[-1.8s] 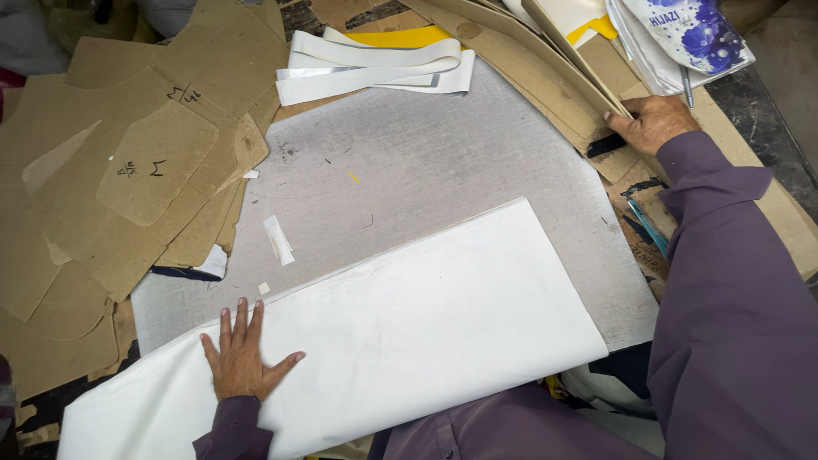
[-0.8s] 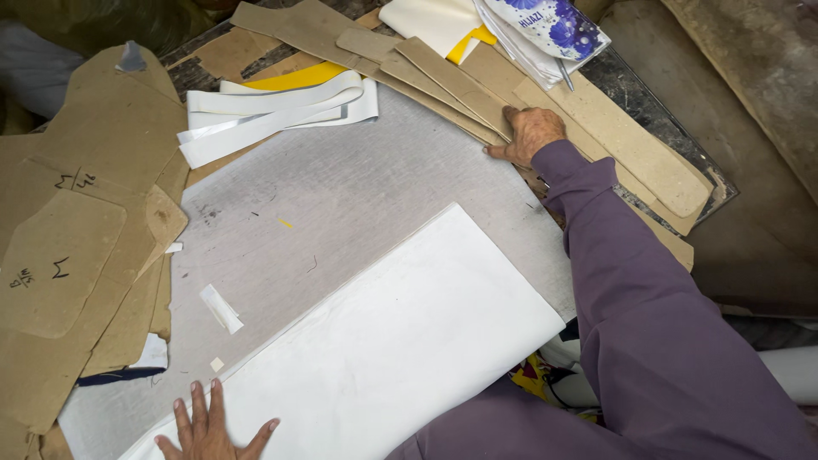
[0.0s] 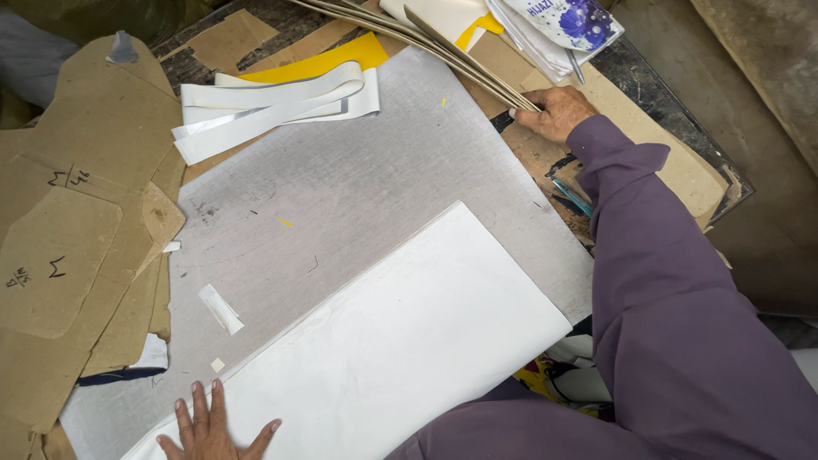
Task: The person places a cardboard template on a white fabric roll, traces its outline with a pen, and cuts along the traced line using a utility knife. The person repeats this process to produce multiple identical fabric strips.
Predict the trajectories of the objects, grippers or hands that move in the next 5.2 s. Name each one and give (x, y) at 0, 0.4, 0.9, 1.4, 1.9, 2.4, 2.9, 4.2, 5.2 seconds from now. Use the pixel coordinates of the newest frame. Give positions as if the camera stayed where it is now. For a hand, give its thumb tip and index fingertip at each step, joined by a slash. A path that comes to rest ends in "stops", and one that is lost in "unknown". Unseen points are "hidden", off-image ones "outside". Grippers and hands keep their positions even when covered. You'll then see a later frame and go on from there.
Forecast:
short cardboard template marked 10: hidden hidden hidden hidden hidden (411, 53) (411, 53) (398, 303) (395, 299)
bunch of long cardboard templates: (460, 61) (464, 83) (478, 78) (487, 63) (486, 50) (475, 54) (474, 53) (462, 144) (462, 144)
left hand: (285, 412)/(217, 366) (286, 407)/(216, 366) (286, 412)/(217, 368) (286, 411)/(218, 364) (285, 413)/(217, 368) (283, 416)/(217, 373) (282, 415)/(218, 375) (367, 370)/(362, 326) (311, 392)/(295, 367)
right hand: (513, 117)/(524, 100) (505, 139)/(516, 101) (516, 123)/(524, 69) (510, 122)/(518, 98) (505, 137)/(509, 80) (511, 127)/(501, 86) (497, 133)/(505, 94) (407, 315)/(416, 267) (476, 265)/(475, 233)

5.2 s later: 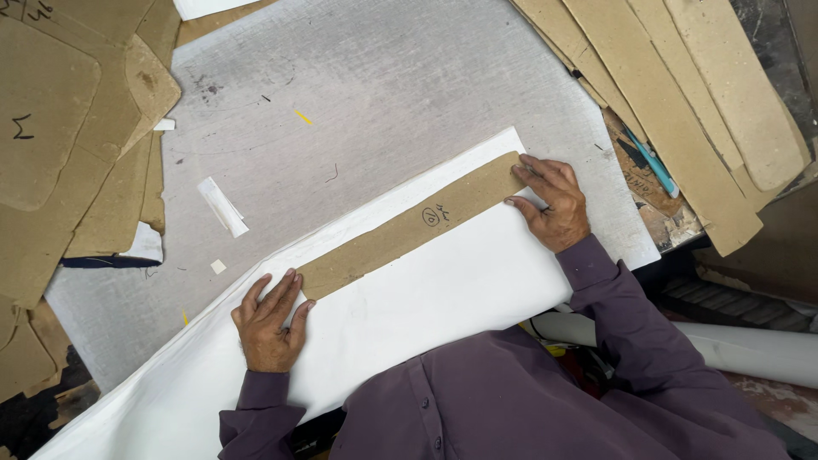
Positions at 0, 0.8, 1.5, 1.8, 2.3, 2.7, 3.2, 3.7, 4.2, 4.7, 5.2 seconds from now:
short cardboard template marked 10: (412, 225) (415, 222) (427, 210) (424, 210) (418, 215) (420, 215) (409, 220) (406, 220) (406, 219) (405, 231) (451, 180)
long plain cardboard strip: (665, 105) (665, 105) (665, 105) (665, 105) (665, 105) (665, 105) (633, 45) (639, 52) (638, 57) (541, 170) (529, 173)
left hand: (314, 305)/(299, 279) (314, 297)/(299, 274) (314, 291)/(304, 274) (312, 290)/(303, 273) (356, 304)/(365, 258) (372, 312)/(377, 248) (373, 316)/(390, 245) (371, 316)/(388, 248) (371, 316)/(388, 248) (352, 314)/(351, 270) (341, 298)/(316, 289)
right hand: (508, 203)/(517, 167) (526, 190)/(540, 154) (525, 181)/(520, 175) (521, 176)/(516, 172) (523, 181)/(516, 171) (523, 180)/(517, 172) (602, 123)/(647, 63) (618, 117)/(643, 61) (632, 132)/(664, 65) (602, 205)/(568, 160) (582, 192)/(549, 166)

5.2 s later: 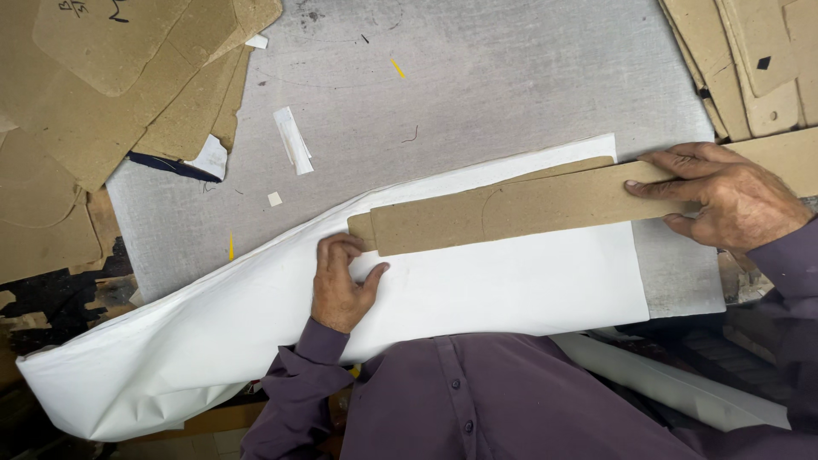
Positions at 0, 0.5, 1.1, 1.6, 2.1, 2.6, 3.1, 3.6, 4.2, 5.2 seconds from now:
long plain cardboard strip: (620, 192) (589, 189) (588, 187) (588, 186) (578, 190) (592, 186) (557, 188) (541, 189) (574, 178) (584, 197)
teal utility knife: (748, 205) (748, 205) (748, 205) (748, 205) (748, 205) (756, 201) (582, 203) (419, 204) (488, 192) (679, 192)
left hand: (384, 267)/(362, 251) (380, 271)/(363, 218) (380, 271)/(361, 219) (381, 270)/(363, 218) (376, 271)/(382, 247) (383, 263)/(385, 238) (386, 266)/(407, 229) (395, 266)/(405, 248) (383, 271)/(402, 243) (390, 262)/(355, 217)
right hand: (664, 225)/(638, 189) (629, 215)/(596, 189) (618, 218)/(586, 181) (614, 215)/(584, 185) (625, 211)/(585, 179) (756, 216)/(769, 194) unknown

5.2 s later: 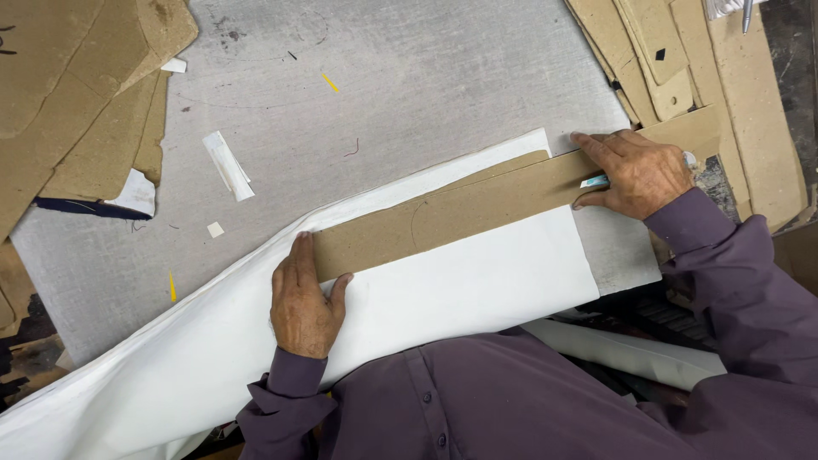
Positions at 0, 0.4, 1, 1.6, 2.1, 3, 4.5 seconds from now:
short cardboard template marked 10: (460, 180) (430, 210) (442, 203) (444, 213) (455, 195) stops
long plain cardboard strip: (524, 193) (588, 103) (678, 112) stops
teal utility knife: (607, 179) (711, 147) (529, 205) (327, 211) (290, 208) (291, 210) (369, 253)
left hand: (348, 278)/(304, 237) (349, 276)/(315, 238) (385, 286)/(358, 241) (435, 312)/(388, 231) (434, 311)/(392, 230) (434, 311)/(392, 230) (355, 229)/(371, 223)
right hand: (577, 204)/(572, 141) (664, 157)/(709, 93) (517, 209)/(512, 181) (341, 237)/(318, 251) (317, 241)/(305, 250) (316, 248)/(307, 253) (362, 260)/(346, 257)

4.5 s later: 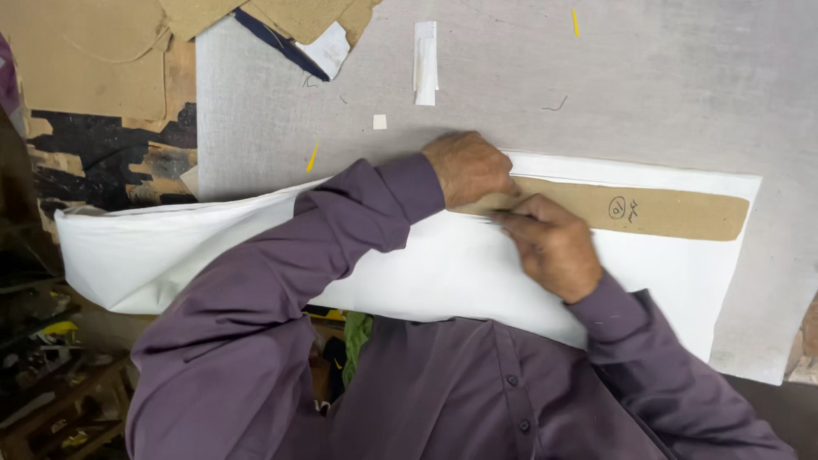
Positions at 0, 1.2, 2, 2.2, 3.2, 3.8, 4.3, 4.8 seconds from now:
short cardboard template marked 10: (598, 207) (574, 209) (586, 206) (590, 205) (619, 234) (604, 191) (578, 184) (597, 140)
teal utility knife: (524, 224) (733, 254) (751, 228) (751, 215) outside outside outside (766, 209)
wide white fabric strip: hidden hidden (585, 213) (589, 212) (628, 218) (610, 177) (585, 174) (599, 141)
left hand: (499, 190)/(512, 191) (492, 196)/(530, 198) (476, 218)/(477, 168) (472, 220)/(473, 169) (464, 218)/(464, 202) (446, 202)/(449, 179) (444, 183)/(440, 182) (483, 105)/(453, 42)
right hand: (505, 226)/(495, 215) (702, 254)/(689, 241) (678, 221)/(752, 208) (678, 220)/(734, 212) (778, 243)/(787, 249) (774, 176)/(800, 188) (764, 194)/(774, 196) unknown

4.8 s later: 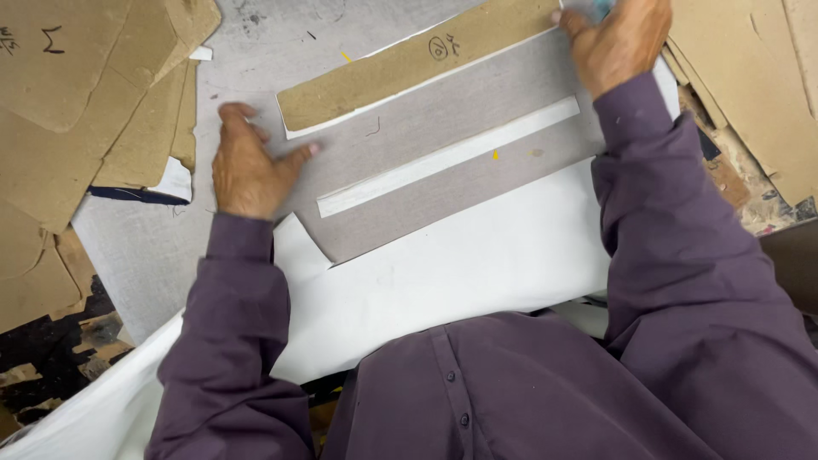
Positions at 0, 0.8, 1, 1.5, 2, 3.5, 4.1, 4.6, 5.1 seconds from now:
short cardboard template marked 10: (430, 132) (416, 57) (416, 57) (416, 57) (416, 57) (416, 57) (413, 59) (451, 171) (464, 196)
teal utility knife: (595, 115) (533, 142) (502, 151) (481, 169) (626, 308) (626, 101) (514, 16) (577, 87) (571, 141)
large folded white fabric: (326, 313) (315, 308) (313, 308) (308, 303) (309, 310) (338, 290) (350, 289) stops
wide white fabric strip: (429, 130) (419, 71) stops
narrow white fabric offcut: (450, 156) (449, 164) (453, 162) (442, 165) (611, 351) hidden hidden hidden hidden
left hand: (313, 156)/(257, 121) (251, 308)/(219, 282) (245, 304)/(210, 287) (261, 294)/(236, 270) (260, 296)/(241, 284) (261, 243)/(231, 234) (340, 242)/(316, 221) (369, 247)/(331, 222) (362, 289)/(352, 233)

